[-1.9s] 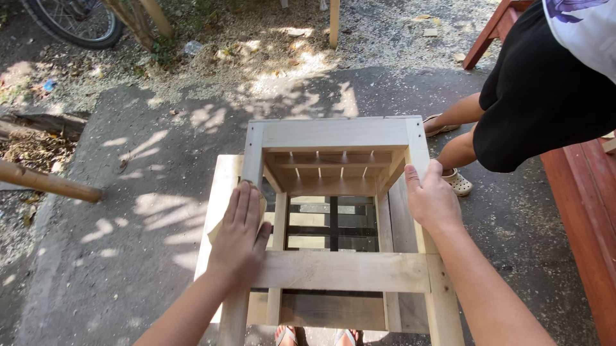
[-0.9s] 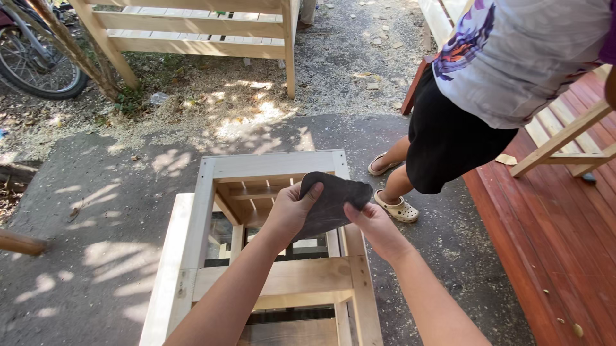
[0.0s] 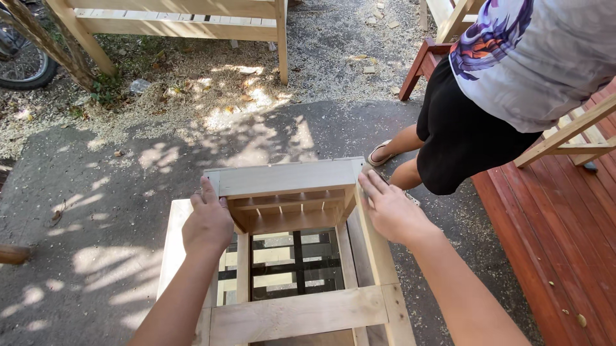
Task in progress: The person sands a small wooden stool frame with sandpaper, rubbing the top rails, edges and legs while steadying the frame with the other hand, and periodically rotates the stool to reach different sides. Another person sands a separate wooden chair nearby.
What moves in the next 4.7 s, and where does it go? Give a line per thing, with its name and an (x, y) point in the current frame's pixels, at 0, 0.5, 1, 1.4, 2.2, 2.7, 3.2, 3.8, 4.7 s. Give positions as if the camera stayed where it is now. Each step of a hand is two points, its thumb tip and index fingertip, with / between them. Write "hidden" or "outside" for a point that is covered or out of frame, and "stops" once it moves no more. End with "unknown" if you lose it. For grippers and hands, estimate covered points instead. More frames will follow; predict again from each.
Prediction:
folded sandpaper sheet: (390, 195) (385, 184) (370, 182) (369, 238) (377, 200) (381, 212) (382, 216) (389, 237) (367, 223)
left hand: (223, 196)/(200, 177) (246, 197)/(223, 171) (256, 199)/(235, 166) (254, 200)/(250, 170) (254, 199)/(249, 169) (255, 200)/(250, 168) (262, 200)/(250, 167) (284, 198)/(250, 161) (285, 194)/(254, 160)
right hand: (359, 199)/(360, 172) (348, 181)/(361, 153) (347, 182)/(359, 156) (359, 254)/(367, 215) (358, 206)/(364, 165) (362, 221)/(362, 179) (355, 219)/(364, 177) (352, 238)/(358, 199) (353, 229)/(366, 193)

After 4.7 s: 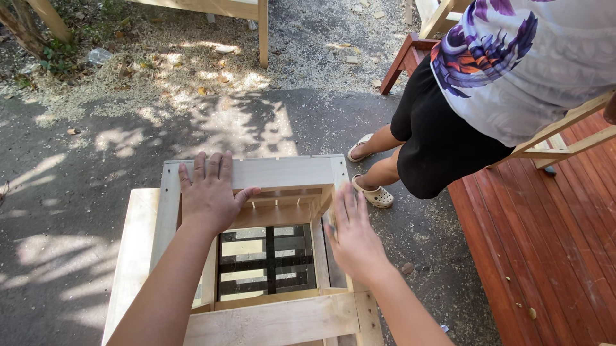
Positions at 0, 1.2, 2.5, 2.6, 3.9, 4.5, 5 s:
folded sandpaper sheet: (342, 219) (344, 222) (257, 188) (295, 223) (272, 186) (265, 183) (263, 182)
left hand: (259, 187)/(227, 150) (258, 191)/(225, 155) (204, 182)/(194, 162) (205, 181)/(195, 161) (221, 176)/(210, 159) (217, 177)/(203, 160) (213, 179)/(198, 160)
right hand: (328, 225)/(342, 189) (333, 226)/(350, 197) (269, 218)/(265, 196) (300, 217)/(296, 210) (271, 175)/(269, 168) (264, 174)/(259, 167) (263, 174)/(254, 165)

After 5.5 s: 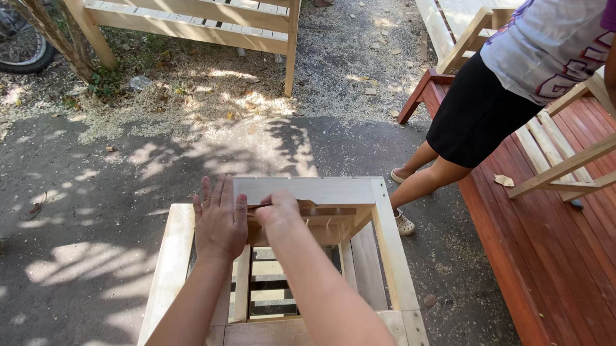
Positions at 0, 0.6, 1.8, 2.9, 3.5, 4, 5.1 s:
folded sandpaper sheet: (282, 206) (313, 205) (337, 205) (340, 205) (320, 209) (311, 208) (285, 209)
left hand: (243, 196)/(225, 177) (247, 197)/(227, 178) (257, 195)/(234, 178) (256, 196)/(233, 175) stops
right hand: (270, 198)/(268, 188) (306, 195)/(301, 185) (345, 193)/(338, 187) (322, 199)/(321, 192) (316, 196)/(312, 192) (311, 198)/(314, 194) (274, 202)/(279, 194)

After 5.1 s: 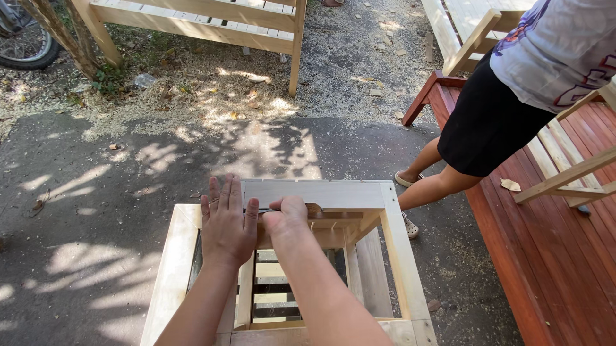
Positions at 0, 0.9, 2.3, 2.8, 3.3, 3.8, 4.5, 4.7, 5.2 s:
folded sandpaper sheet: (289, 210) (291, 210) (364, 222) (385, 264) (386, 251) (379, 252) (389, 279) (370, 206) (384, 255)
left hand: (258, 200)/(232, 178) (265, 201)/(240, 178) (211, 239)/(194, 209) (210, 246)/(200, 206) (217, 235)/(204, 203) (221, 231)/(206, 200) stops
right hand: (279, 204)/(283, 196) (290, 203)/(293, 194) (347, 242)/(361, 207) (355, 280)/(365, 243) (357, 264)/(360, 230) (367, 269)/(367, 236) (373, 297)/(380, 258) (355, 212)/(366, 184) (366, 270)/(376, 234)

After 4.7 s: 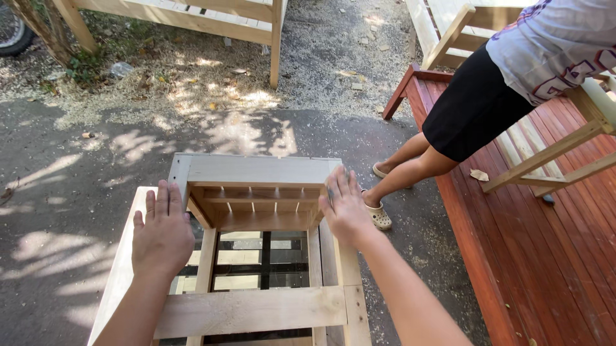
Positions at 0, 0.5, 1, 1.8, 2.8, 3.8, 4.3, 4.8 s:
folded sandpaper sheet: (337, 192) (347, 238) (354, 258) (349, 263) (336, 188) (350, 268) (338, 213) (332, 170)
left hand: (184, 214)/(171, 184) (183, 214)/(170, 184) (180, 210)/(167, 181) (175, 226)/(167, 172) (172, 253)/(158, 196) (177, 245)/(164, 188) (175, 241)/(165, 185) (172, 243)/(161, 186)
right hand: (322, 198)/(333, 171) (328, 253)/(340, 218) (323, 266)/(337, 229) (322, 276)/(335, 237) (309, 185)/(326, 160) (326, 282)/(336, 244) (315, 215)/(331, 185) (311, 166)/(328, 145)

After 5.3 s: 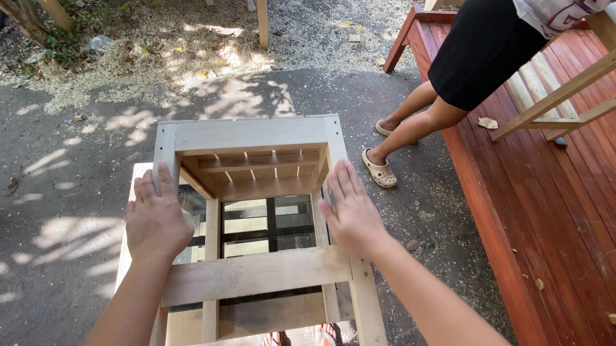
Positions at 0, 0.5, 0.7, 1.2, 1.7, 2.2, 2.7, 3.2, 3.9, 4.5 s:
folded sandpaper sheet: (343, 192) (356, 217) (345, 200) (355, 202) (345, 136) (339, 186) (365, 217) (345, 147) (345, 153) (344, 128)
right hand: (323, 203)/(336, 171) (323, 226)/(333, 188) (323, 212)/(334, 177) (326, 216)/(333, 182) (315, 133)/(330, 108) (322, 219)/(336, 162) (333, 236)/(342, 194) (310, 146)/(324, 118) (314, 151)/(328, 122) (311, 124)/(327, 99)

